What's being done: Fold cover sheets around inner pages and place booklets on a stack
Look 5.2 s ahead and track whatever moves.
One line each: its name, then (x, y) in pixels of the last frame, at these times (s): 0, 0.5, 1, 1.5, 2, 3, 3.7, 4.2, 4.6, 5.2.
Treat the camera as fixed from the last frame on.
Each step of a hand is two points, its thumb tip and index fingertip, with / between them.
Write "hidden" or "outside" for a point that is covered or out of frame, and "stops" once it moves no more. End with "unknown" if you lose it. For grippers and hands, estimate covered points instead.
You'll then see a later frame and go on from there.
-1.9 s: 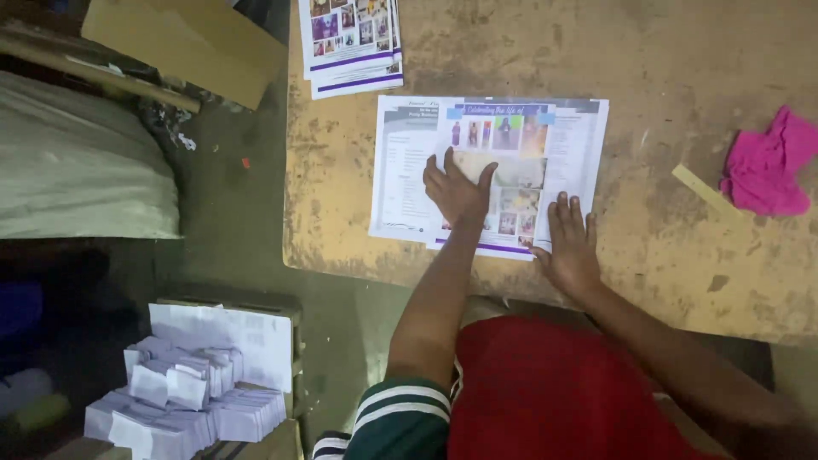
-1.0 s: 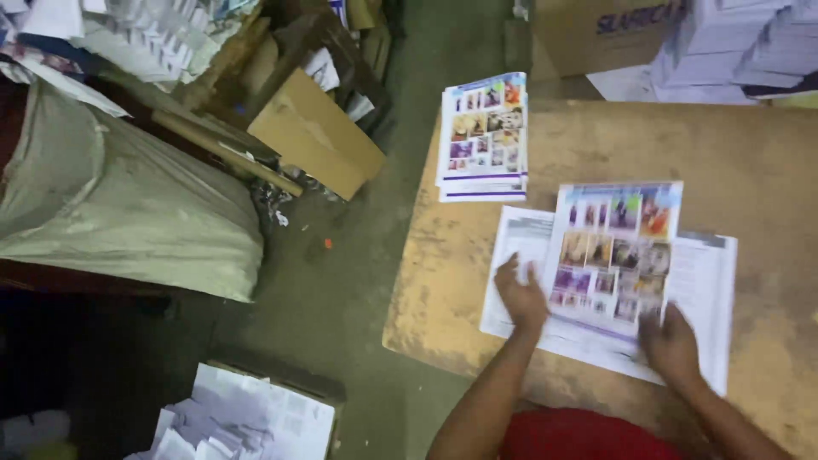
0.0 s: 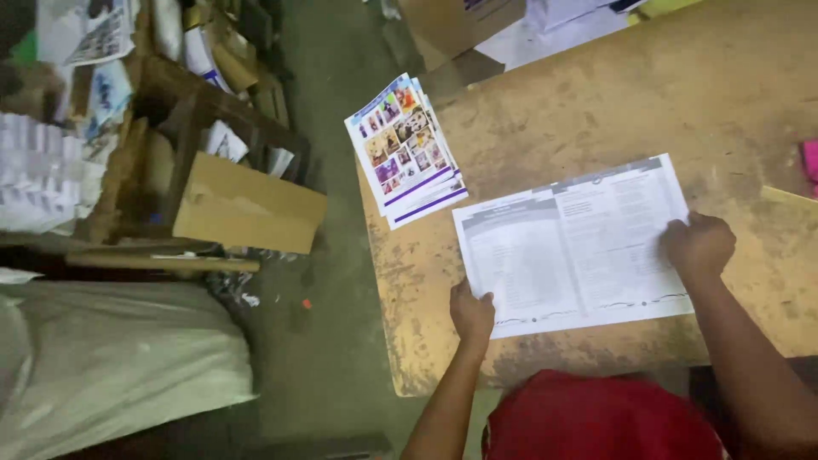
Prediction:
photo-cover booklet: (575, 248) (581, 241) (615, 185) (637, 213) (619, 235) (572, 250) (568, 248) (566, 247) (571, 246) (571, 254)
left hand: (487, 294)/(475, 276) (487, 283)/(449, 266) (500, 232)/(483, 218) (640, 271)/(612, 258) (569, 250)/(555, 246) (516, 245)/(507, 241) (508, 250)/(504, 244) (507, 248)/(503, 242) (575, 241)/(525, 236) (578, 241)/(524, 236)
right hand: (678, 226)/(680, 238) (658, 214)/(663, 205) (745, 176)/(748, 166) (633, 294)/(628, 253) (640, 271)/(629, 239) (595, 269)/(586, 226) (590, 265)/(582, 224) (590, 265)/(582, 223) (591, 267)/(582, 224) (605, 210)/(616, 163)

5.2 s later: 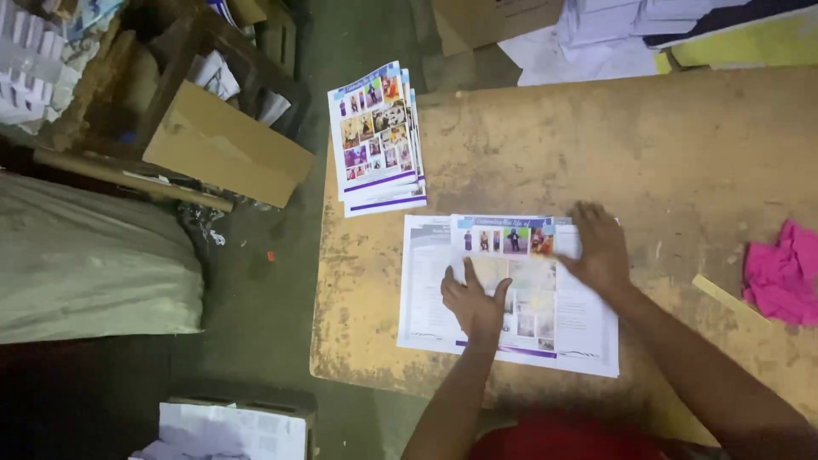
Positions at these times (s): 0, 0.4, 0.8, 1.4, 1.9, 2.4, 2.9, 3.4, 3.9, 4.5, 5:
photo-cover booklet: (504, 289) (505, 285) (507, 282) (479, 282) (375, 144) stops
photo-cover booklet: hidden hidden hidden hidden (493, 293) (489, 281) (501, 292) (536, 276) (500, 332) (503, 326) (489, 282)
left hand: (512, 279)/(465, 260) (510, 281)/(464, 260) (509, 280)/(462, 261) (445, 276)/(424, 258) (403, 257)/(392, 242) (424, 264)/(405, 247) (423, 258)/(390, 240) (432, 270)/(413, 248) (476, 300)/(466, 285) (491, 304)/(482, 283) (467, 259)/(461, 257)
right hand: (548, 256)/(572, 213) (556, 212)/(574, 211) (544, 355)/(563, 306) (510, 311)/(514, 305) (462, 181)/(467, 168) (602, 271)/(613, 263) (586, 265)/(595, 263) (650, 295)/(656, 277) (535, 334)/(551, 292) (512, 319)/(522, 300) (498, 293)/(506, 248)

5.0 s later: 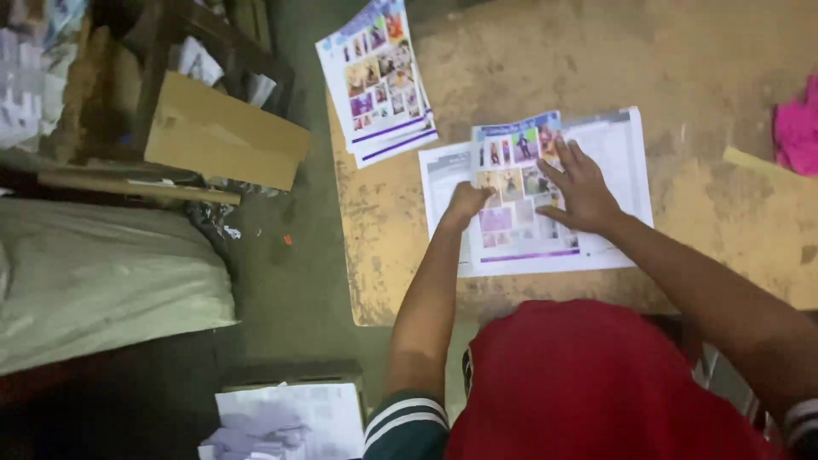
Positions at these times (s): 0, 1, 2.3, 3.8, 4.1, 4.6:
photo-cover booklet: (525, 192) (520, 194) (519, 195) (326, 64) (380, 93) (379, 96)
photo-cover booklet: hidden hidden hidden (478, 224) (478, 224) (530, 211)
left hand: (491, 191)/(484, 192) (470, 195)/(461, 185) (521, 195)/(477, 185) (352, 409)/(391, 387) (395, 298)/(417, 289) (442, 231)/(436, 217)
right hand: (533, 208)/(535, 160) (535, 212)/(536, 166) (561, 166)/(578, 126) (375, 70)/(377, 55) (418, 110)/(430, 103) (640, 210)/(646, 206)

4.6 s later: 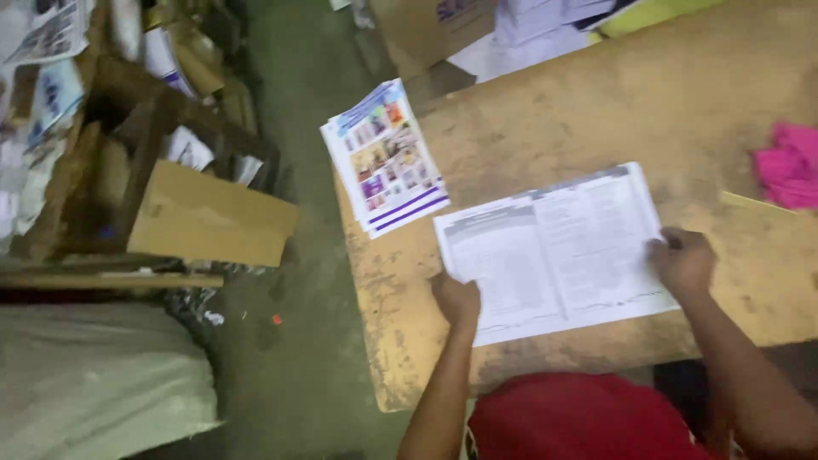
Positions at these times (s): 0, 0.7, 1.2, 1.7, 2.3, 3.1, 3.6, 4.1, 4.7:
photo-cover booklet: (552, 253) (563, 255) (530, 257) (501, 270) (498, 267) (499, 267) (497, 268) (498, 263) (504, 273)
left hand: (465, 283)/(455, 270) (464, 277)/(437, 266) (466, 266)/(459, 268) (482, 270)/(452, 264) (479, 271)/(453, 262) (499, 266)/(454, 262) (499, 269)/(456, 265) (495, 268)/(454, 263) (484, 273)/(450, 267)
right hand: (652, 240)/(655, 236) (640, 248)/(638, 243) (553, 257)/(541, 247) (533, 277)/(516, 237) (520, 275)/(509, 240) (523, 288)/(512, 243) (521, 233)/(524, 196) (540, 239)/(541, 200) (536, 296)/(545, 280)

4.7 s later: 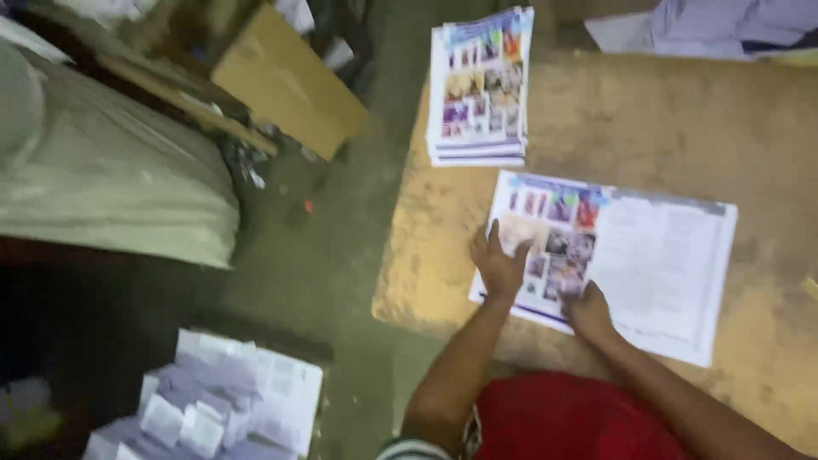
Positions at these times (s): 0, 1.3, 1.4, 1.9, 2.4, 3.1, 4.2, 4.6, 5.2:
photo-cover booklet: (543, 250) (452, 70) stops
photo-cover booklet: hidden (597, 256) (594, 253) (571, 271) (542, 247) stops
left hand: (524, 242)/(494, 222) (508, 234)/(485, 216) (510, 236)/(482, 218) (509, 234)/(504, 228) (522, 248)/(500, 224) (516, 243)/(499, 222) (548, 247)/(500, 223) stops
right hand: (561, 287)/(576, 278) (713, 270)/(714, 272) (722, 270)/(716, 271) (609, 308)/(593, 287) (556, 273)/(565, 231) (553, 266)/(565, 222) (572, 281)/(606, 234) (602, 178)/(629, 163) (562, 328)/(589, 281)

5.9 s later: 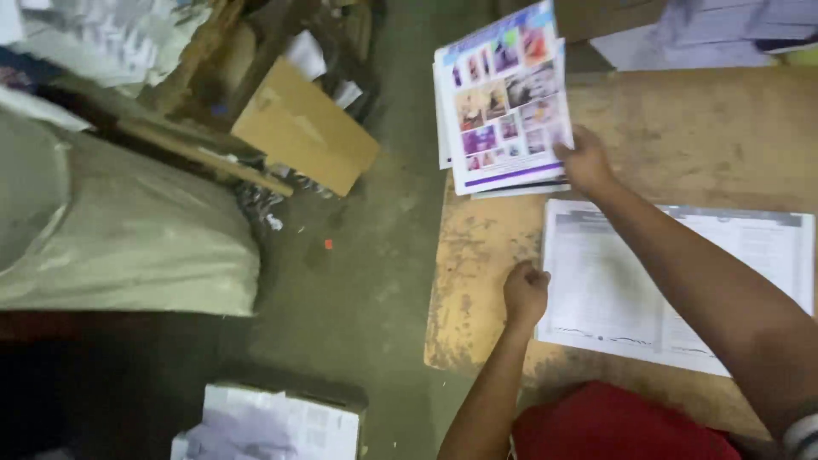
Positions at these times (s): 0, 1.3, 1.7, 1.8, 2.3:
left hand: (545, 271)/(534, 268) (491, 142)/(451, 129) (566, 323)/(556, 319) (569, 323)/(551, 322) (574, 308)/(569, 320)

